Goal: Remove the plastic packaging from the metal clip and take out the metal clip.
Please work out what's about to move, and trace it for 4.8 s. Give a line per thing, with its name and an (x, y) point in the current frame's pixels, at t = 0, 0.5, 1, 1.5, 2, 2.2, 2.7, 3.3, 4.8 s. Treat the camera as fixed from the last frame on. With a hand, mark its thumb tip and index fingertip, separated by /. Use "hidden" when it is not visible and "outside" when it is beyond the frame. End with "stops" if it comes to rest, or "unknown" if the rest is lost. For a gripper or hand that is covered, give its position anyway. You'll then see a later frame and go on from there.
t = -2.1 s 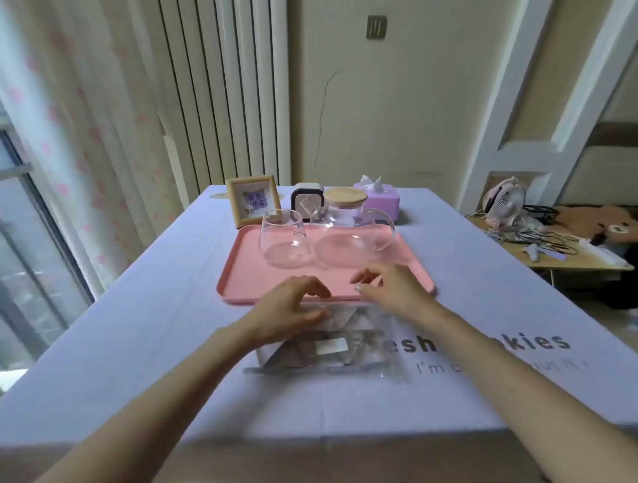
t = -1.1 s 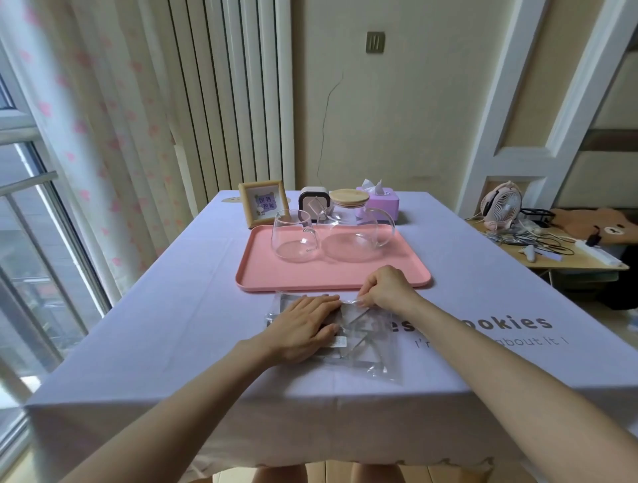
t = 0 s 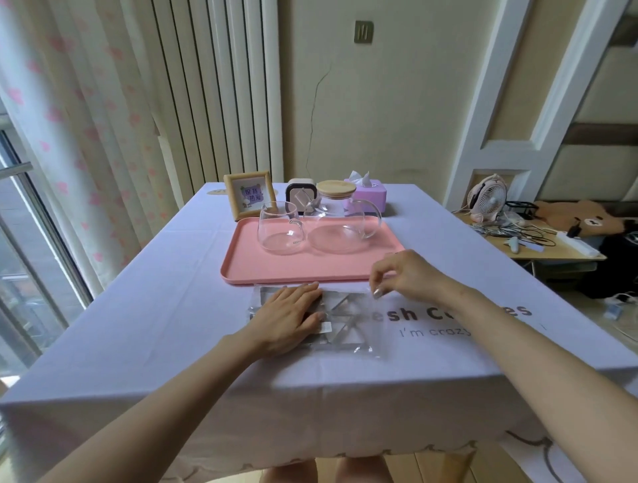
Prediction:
large clear plastic bag with white label: (322, 323) (319, 319) (316, 317) (315, 313) (272, 307) (272, 309) (273, 308) (273, 306) (208, 292)
narrow clear plastic sleeve: hidden (324, 299) (314, 298) (315, 291) (345, 286) (339, 290) (333, 287) (333, 287) (312, 279)
narrow clear plastic sleeve: hidden (314, 329) (314, 329) (309, 327) (267, 319) (269, 320) (271, 316) (272, 314) (331, 310)
set of triangular metal clips: hidden (324, 299) (314, 298) (315, 291) (345, 286) (339, 290) (329, 288) (329, 288) (312, 279)
set of triangular metal clips: hidden (314, 329) (314, 329) (309, 327) (267, 319) (269, 320) (271, 316) (272, 314) (329, 309)
left hand: (322, 315)/(323, 286) (303, 295)/(300, 280) (261, 288)/(252, 287) (258, 275)/(250, 278) (212, 276)/(205, 273) (239, 284)/(204, 278) (218, 302)/(210, 316) (220, 299)/(210, 311) (286, 335)/(268, 272)
right hand: (376, 296)/(375, 296) (379, 302)/(375, 305) (374, 303)/(368, 300) (364, 294)/(365, 296) (404, 285)/(401, 282) (369, 284)/(360, 281) (334, 318)/(333, 317) (332, 315)/(348, 325) (331, 283)/(327, 272)

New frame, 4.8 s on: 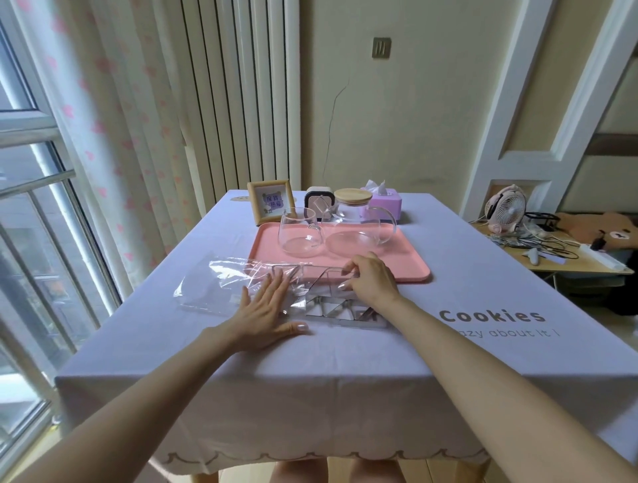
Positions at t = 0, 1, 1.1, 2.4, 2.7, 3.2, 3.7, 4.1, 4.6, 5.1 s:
large clear plastic bag with white label: (237, 286) (213, 257) (218, 257) (208, 268) stops
narrow clear plastic sleeve: (329, 280) (341, 272) (339, 280) (335, 282) (331, 279) (344, 272) (332, 271) (327, 271) (321, 273) (315, 268)
set of triangular metal clips: (329, 280) (341, 272) (339, 280) (333, 282) (331, 279) (344, 272) (332, 270) (325, 271) (320, 273) (308, 268)
left hand: (305, 328)/(288, 272) (206, 287)/(223, 291) (216, 286)/(237, 285) (279, 272)/(265, 267) (312, 286)/(307, 257) (309, 267)/(303, 262) (304, 266)/(305, 263) (320, 265)/(318, 262) (315, 253)/(310, 260) (293, 248)/(291, 252)
right hand: (347, 285)/(343, 274) (376, 262)/(374, 262) (378, 272)/(373, 266) (362, 287)/(348, 259) (361, 290)/(345, 258) (379, 274)/(373, 264) (372, 261)/(378, 253) (351, 253)/(351, 242) (341, 269)/(344, 261) (345, 252)/(351, 260)

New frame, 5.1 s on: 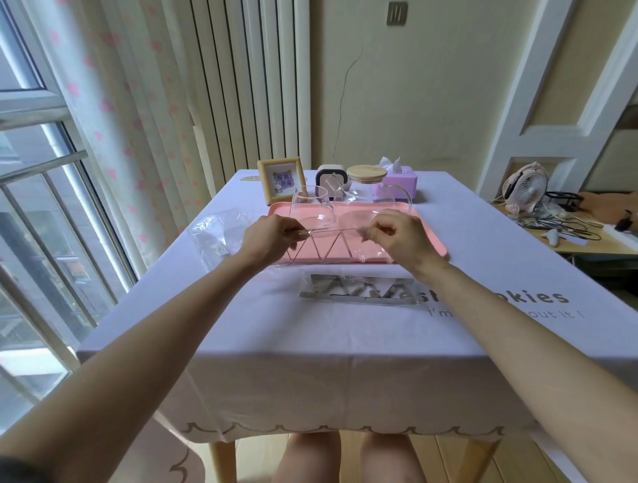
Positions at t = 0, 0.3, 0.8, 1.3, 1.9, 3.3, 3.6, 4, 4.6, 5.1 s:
narrow clear plastic sleeve: (329, 247) (321, 244) (325, 251) (328, 260) (325, 248) (330, 262) stops
narrow clear plastic sleeve: (362, 289) (362, 289) (362, 289) (362, 289) (362, 289) (366, 293) (364, 292) (367, 286) (361, 288) (348, 286)
set of triangular metal clips: (321, 247) (314, 244) (315, 252) (320, 260) (317, 248) (335, 262) stops
set of triangular metal clips: (360, 288) (360, 288) (360, 288) (360, 288) (360, 288) (364, 293) (362, 292) (363, 286) (359, 288) (344, 286)
left hand: (306, 227)/(303, 231) (298, 228)/(297, 232) (299, 238)/(295, 243) (289, 287)/(288, 246) (275, 244)/(267, 238) (337, 303)/(316, 275) (334, 305)/(318, 278) (335, 306)/(320, 274) (317, 279)/(316, 268) (292, 266)/(296, 253)
right hand: (360, 230)/(366, 239) (385, 243)/(373, 237) (377, 251)/(378, 240) (392, 245)/(389, 242) (399, 245)/(396, 242) (392, 287)/(390, 275) (401, 279)/(408, 273) (415, 266)/(425, 262) (421, 269)/(428, 286) (414, 282)/(416, 287)

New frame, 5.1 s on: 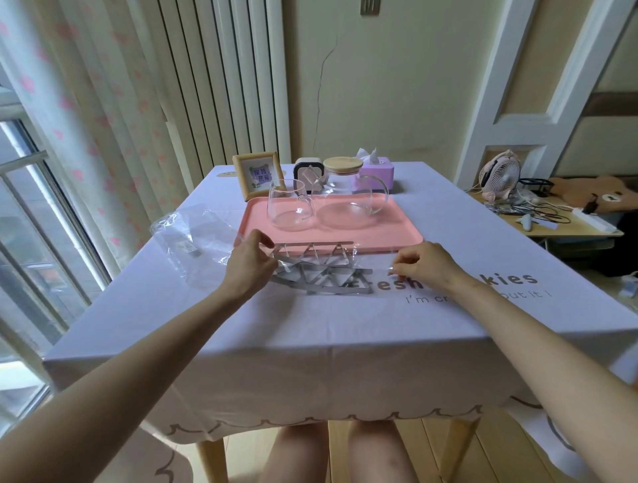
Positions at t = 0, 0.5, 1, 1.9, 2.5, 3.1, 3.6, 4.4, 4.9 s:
left hand: (269, 261)/(273, 248) (281, 277)/(269, 262) (306, 287)/(307, 265) (276, 301)/(263, 284) (260, 295)/(264, 294) (261, 292)/(264, 292) (263, 291)/(265, 288) (270, 297)/(272, 271) (275, 285)/(274, 253)
right hand: (391, 270)/(394, 276) (378, 279)/(376, 278) (376, 279)/(380, 285) (396, 280)/(388, 270) (395, 278)/(375, 274) (398, 282)/(374, 277) (386, 284)/(371, 285) (388, 276)/(374, 273) (389, 277)/(382, 272)

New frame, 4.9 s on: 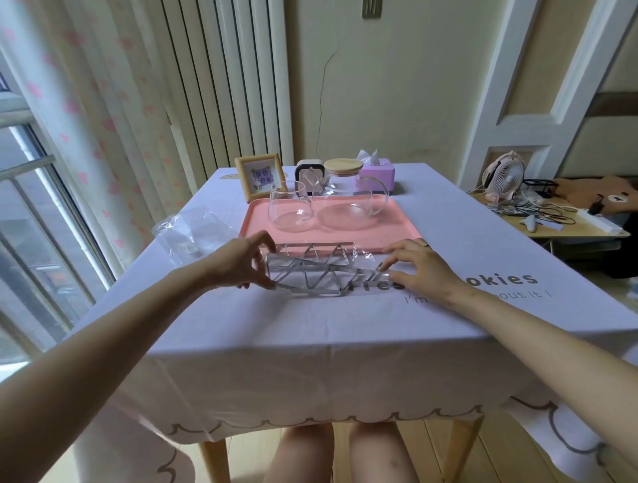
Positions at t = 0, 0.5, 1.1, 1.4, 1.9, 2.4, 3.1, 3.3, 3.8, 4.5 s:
narrow clear plastic sleeve: (321, 276) (323, 266) (318, 257) (319, 250) (321, 207) (328, 195) (345, 172) (359, 168) (378, 160) (403, 139)
set of triangular metal clips: (317, 276) (320, 265) (317, 256) (315, 250) (319, 216) (311, 209) (319, 212) (330, 213) (345, 225) (355, 238)
left hand: (275, 285)/(274, 254) (283, 248)/(271, 253) (291, 227)/(291, 218) (298, 226)/(273, 223) (339, 255)/(333, 251) (315, 245)/(300, 227) (329, 252)/(309, 228) (327, 253)/(313, 235) (354, 258)/(332, 218) (348, 259)/(341, 231)
right hand: (388, 277)/(381, 272) (378, 268)/(367, 248) (290, 234)/(289, 234) (292, 222)/(292, 223) (320, 168)/(325, 169) (352, 175)/(351, 177) (359, 131)/(365, 146) (345, 183)/(350, 185) (363, 179)/(368, 183) (378, 190)/(385, 191)

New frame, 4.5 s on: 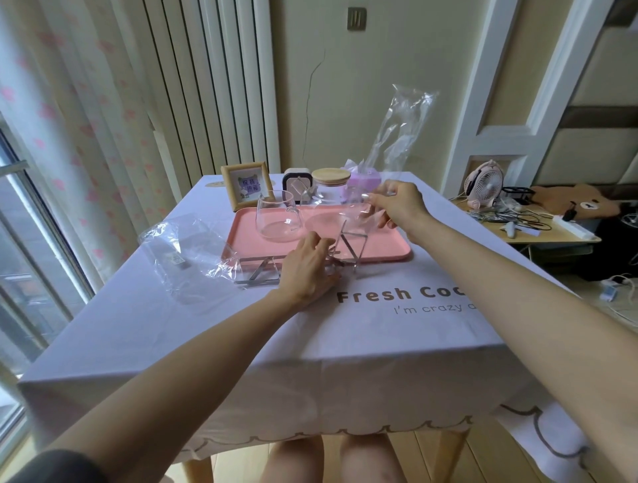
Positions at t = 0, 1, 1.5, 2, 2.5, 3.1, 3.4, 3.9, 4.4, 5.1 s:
narrow clear plastic sleeve: (264, 269) (264, 269) (277, 270) (275, 264) (290, 237) (306, 198) (322, 200) (314, 196) (302, 187) (318, 145)
narrow clear plastic sleeve: (391, 151) (367, 156) (203, 210) (176, 231) (179, 243) stops
set of triangular metal clips: (264, 269) (264, 269) (277, 270) (277, 264) (292, 237) (307, 201) (319, 204) (311, 208) (301, 224) (308, 224)
set of triangular metal clips: (345, 251) (329, 286) stops
left hand: (336, 269)/(330, 241) (322, 228)/(309, 220) (213, 254)/(190, 226) (201, 260)/(192, 246) (261, 239)/(255, 241) (322, 262)/(310, 226) (310, 252)/(309, 223) (304, 264)/(304, 248) (307, 262)/(300, 250) (312, 250)/(305, 245)
right hand: (366, 200)/(373, 202) (338, 209)/(340, 205) (315, 260)/(309, 248) (321, 247)/(307, 247) (320, 235)/(315, 229) (322, 217)/(323, 215) (329, 190)/(334, 187) (327, 142)/(327, 153) (308, 121)/(310, 133) (315, 171)/(317, 175)

